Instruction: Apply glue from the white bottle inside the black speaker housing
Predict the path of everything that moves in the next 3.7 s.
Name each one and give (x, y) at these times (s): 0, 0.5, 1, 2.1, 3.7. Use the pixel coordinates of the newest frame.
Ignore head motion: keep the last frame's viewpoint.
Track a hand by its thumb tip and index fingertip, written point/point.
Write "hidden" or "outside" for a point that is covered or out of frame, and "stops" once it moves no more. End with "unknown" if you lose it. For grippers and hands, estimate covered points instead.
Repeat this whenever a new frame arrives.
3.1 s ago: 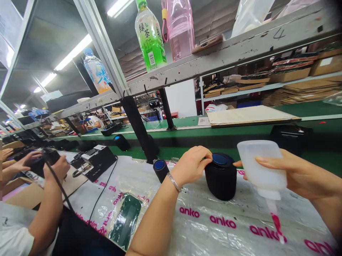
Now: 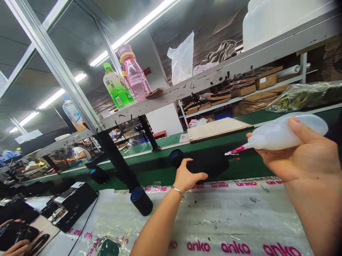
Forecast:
white glue bottle with red nozzle: hidden (248, 142) (240, 145) (241, 148) hidden
black cylindrical speaker housing: (208, 164) (200, 194) (204, 194) (204, 194) (208, 195)
left hand: (208, 176)/(194, 160) (211, 208)/(194, 170) (215, 213)/(200, 173) (214, 212)/(201, 173) (219, 218)/(205, 174)

